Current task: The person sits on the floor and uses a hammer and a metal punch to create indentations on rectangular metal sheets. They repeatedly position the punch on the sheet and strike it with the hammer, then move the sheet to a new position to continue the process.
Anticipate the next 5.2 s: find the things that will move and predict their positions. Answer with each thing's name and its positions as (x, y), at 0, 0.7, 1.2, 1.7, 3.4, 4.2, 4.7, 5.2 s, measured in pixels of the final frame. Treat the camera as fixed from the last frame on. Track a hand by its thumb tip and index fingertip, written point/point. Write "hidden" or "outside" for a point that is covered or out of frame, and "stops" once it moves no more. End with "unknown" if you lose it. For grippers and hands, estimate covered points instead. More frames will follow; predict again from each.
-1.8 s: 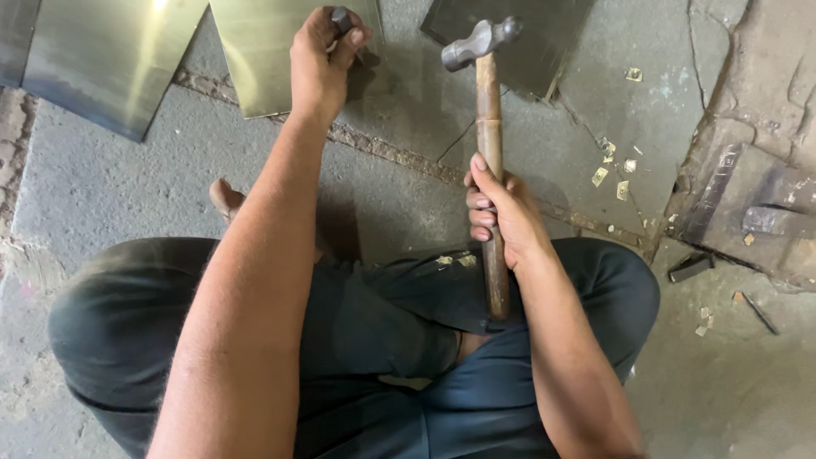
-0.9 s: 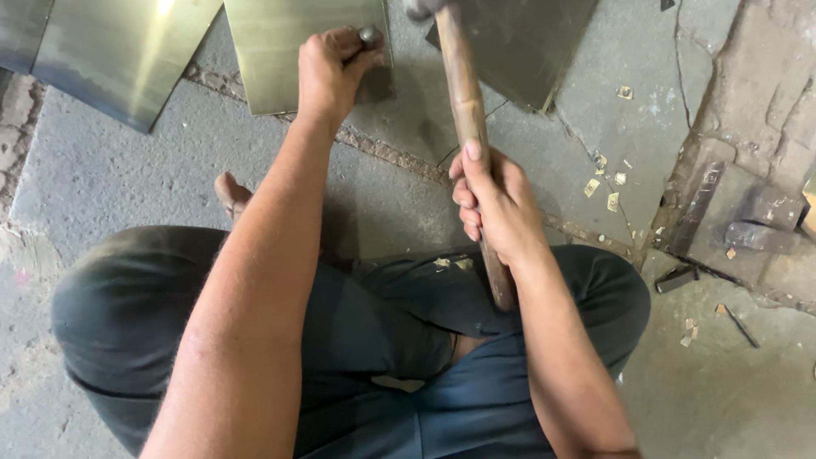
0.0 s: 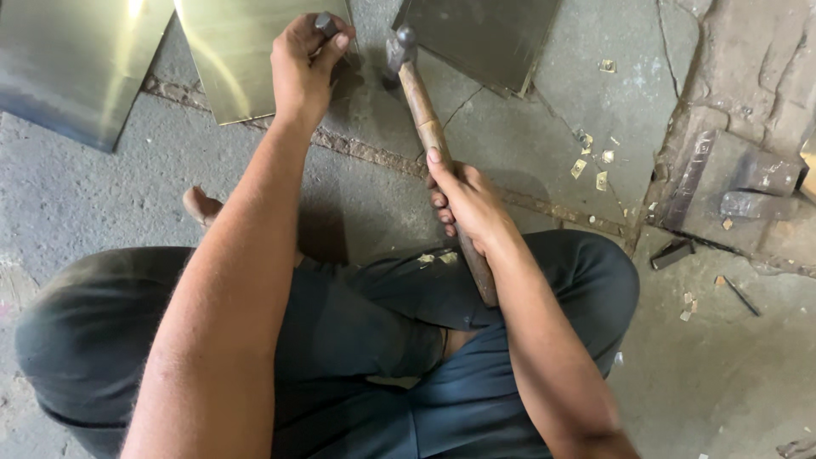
ball-peen hammer with wooden handle: (436, 153) (436, 152) (425, 128) (528, 147) (532, 198) (532, 198) (532, 198) (514, 163)
steel punch: (328, 32) (331, 33) (353, 44) (228, 61) hidden hidden hidden outside
notched rectangular metal sheet: (255, 51) (255, 51) (255, 51) (255, 51) (607, 170) outside outside (269, 25)
left hand: (345, 39)/(339, 30) (348, 40)/(344, 31) (364, 51)/(358, 35) (245, 3)/(256, 42) (654, 388)/(646, 360) (95, 10)/(210, 42) outside/(272, 31) outside
right hand: (432, 154)/(432, 189) (434, 150)/(430, 187) (422, 131)/(420, 170) (518, 157)/(544, 132) (520, 87)/(528, 75) unknown

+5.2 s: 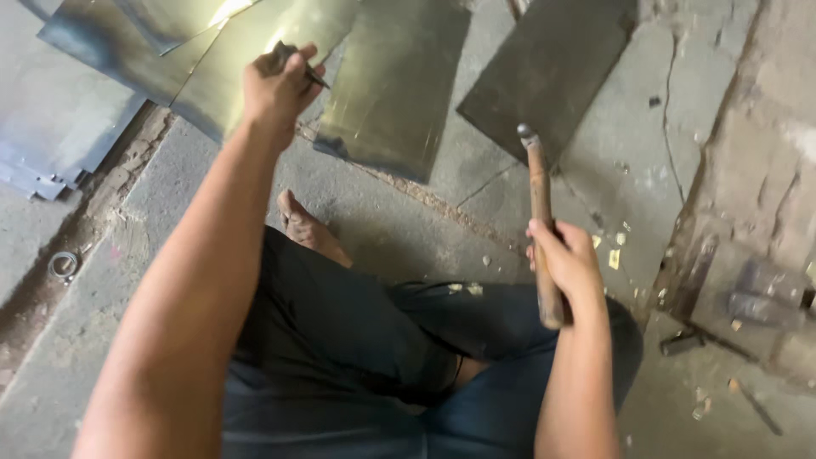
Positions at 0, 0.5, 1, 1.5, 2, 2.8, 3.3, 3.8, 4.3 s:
ball-peen hammer with wooden handle: (542, 219) (471, 179) (457, 178) (449, 179) (441, 170) (438, 186) (431, 181) (425, 183) (424, 162)
steel punch: (297, 64) (324, 60) (328, 70) (329, 75) (334, 80) (338, 75) (339, 80) (341, 81) (327, 73)
left hand: (308, 54)/(306, 41) (339, 75)/(330, 61) (337, 83)/(329, 68) (338, 87)/(333, 76) (342, 91)/(334, 74) (346, 89)/(343, 79) (348, 95)/(344, 84) (350, 96)/(346, 82) (336, 71)/(333, 73)
right hand: (534, 227)/(532, 232) (472, 185)/(464, 208) (453, 190)/(452, 211) (442, 194)/(447, 215) (439, 182)/(437, 209) (437, 198)/(441, 228) (428, 199)/(436, 223) (422, 200)/(431, 225) (426, 172)/(436, 201)

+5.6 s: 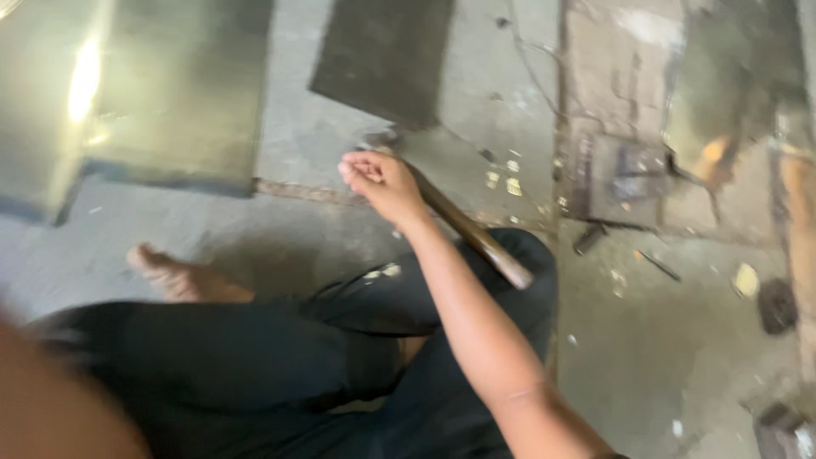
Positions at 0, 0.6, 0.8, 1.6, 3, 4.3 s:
steel punch: hidden hidden hidden hidden (168, 138) (162, 98)
notched rectangular metal sheet: (185, 83) (163, 44) (169, 52) (211, 7) hidden hidden
notched rectangular metal sheet with blue-tinted end: (385, 51) (385, 51) (385, 51) (385, 51) (383, 44) (264, 1)
left hand: (150, 130)/(134, 137) (98, 161)/(70, 155) (104, 154)/(71, 156) (108, 161)/(86, 154) (201, 143)/(175, 147) (204, 76)/(199, 112)
right hand: (342, 168)/(344, 159) (218, 165)/(241, 173) (213, 160)/(240, 174) (328, 84)/(335, 88) (389, 103)/(425, 103) (312, 145)/(298, 141)

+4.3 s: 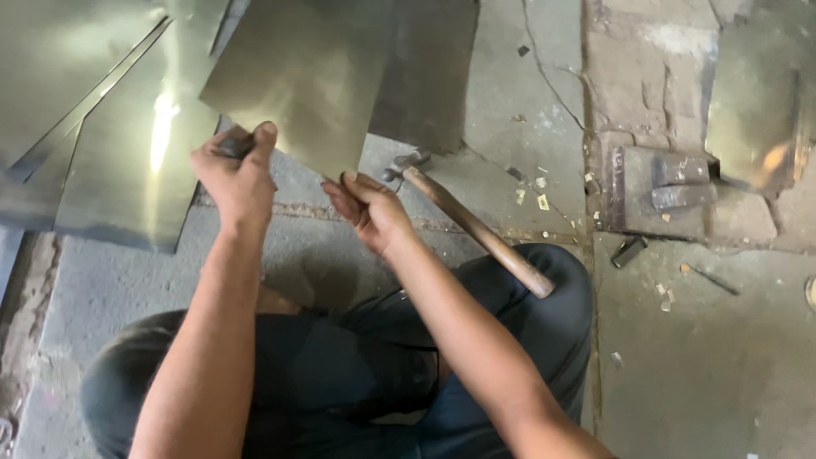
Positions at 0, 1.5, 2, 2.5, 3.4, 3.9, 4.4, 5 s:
ball-peen hammer with wooden handle: (472, 226) (401, 193) (389, 189) (385, 193) (371, 180) (379, 170) (359, 161) (417, 172)
steel punch: (235, 147) (292, 135) (293, 133) (295, 134) (293, 126) (306, 134) (308, 134) (220, 127)
notched rectangular metal sheet with blue-tinted end: (312, 64) (245, 151) stops
left hand: (266, 127)/(261, 156) (306, 141)/(301, 135) (306, 140)/(302, 137) (307, 141)/(303, 139) (305, 129)/(301, 126) (317, 144)/(314, 138) (319, 143)/(315, 139) (236, 107)/(242, 118)
right hand: (352, 178)/(341, 176) (395, 200)/(406, 213) (390, 201)/(403, 214) (387, 203)/(402, 216) (390, 194)/(392, 221) (398, 187)/(398, 215) (388, 186)/(389, 212) (431, 198)/(452, 204)

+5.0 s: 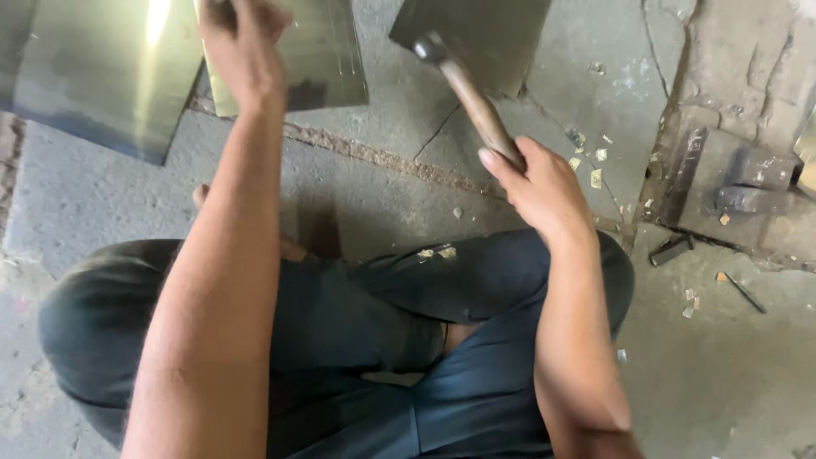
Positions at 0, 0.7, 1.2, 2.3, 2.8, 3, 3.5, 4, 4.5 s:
ball-peen hammer with wooden handle: (500, 140) (541, 238) stops
steel punch: (229, 13) hidden hidden hidden (50, 45) outside outside outside outside
notched rectangular metal sheet with blue-tinted end: (303, 48) outside outside outside outside outside (91, 65) outside outside
left hand: outside/(259, 4) (222, 123)/(200, 121) (221, 89)/(206, 114) outside outside/(41, 4) outside outside outside outside/(139, 5)
right hand: (483, 158)/(504, 168) (340, 95)/(366, 99) (319, 76)/(351, 100) outside outside (189, 280)/(163, 266) (738, 145)/(642, 112) (545, 173)/(537, 116) (356, 118)/(356, 123)

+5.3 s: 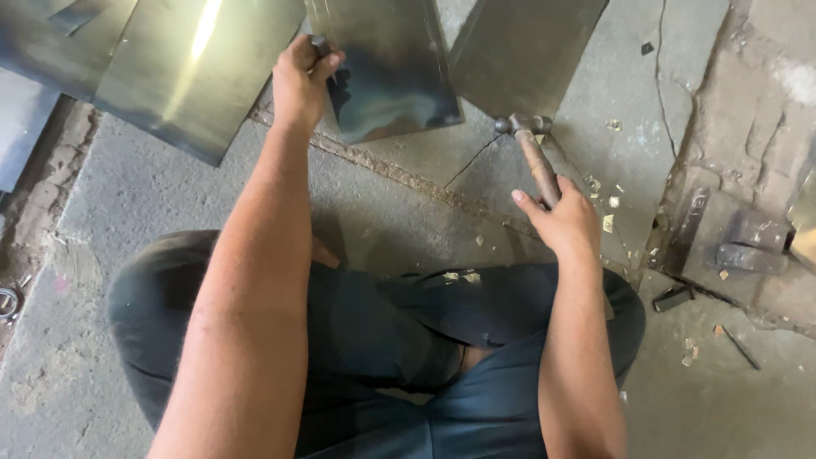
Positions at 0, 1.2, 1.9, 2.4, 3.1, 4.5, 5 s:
ball-peen hammer with wooden handle: (553, 198) (405, 127) (462, 129) (449, 130) (585, 211) (585, 251) (585, 251)
steel punch: (319, 50) (331, 60) (333, 48) (336, 50) hidden outside (298, 52)
left hand: (335, 59)/(330, 52) (340, 71)/(333, 61) (346, 59)/(341, 51) (350, 61)/(344, 51) outside outside (329, 40)/(318, 65)
right hand: (515, 198)/(551, 182) (403, 129)/(406, 159) (459, 130)/(452, 158) (443, 131)/(438, 158) (543, 198)/(563, 206) (476, 119)/(470, 115) (525, 118)/(538, 129)

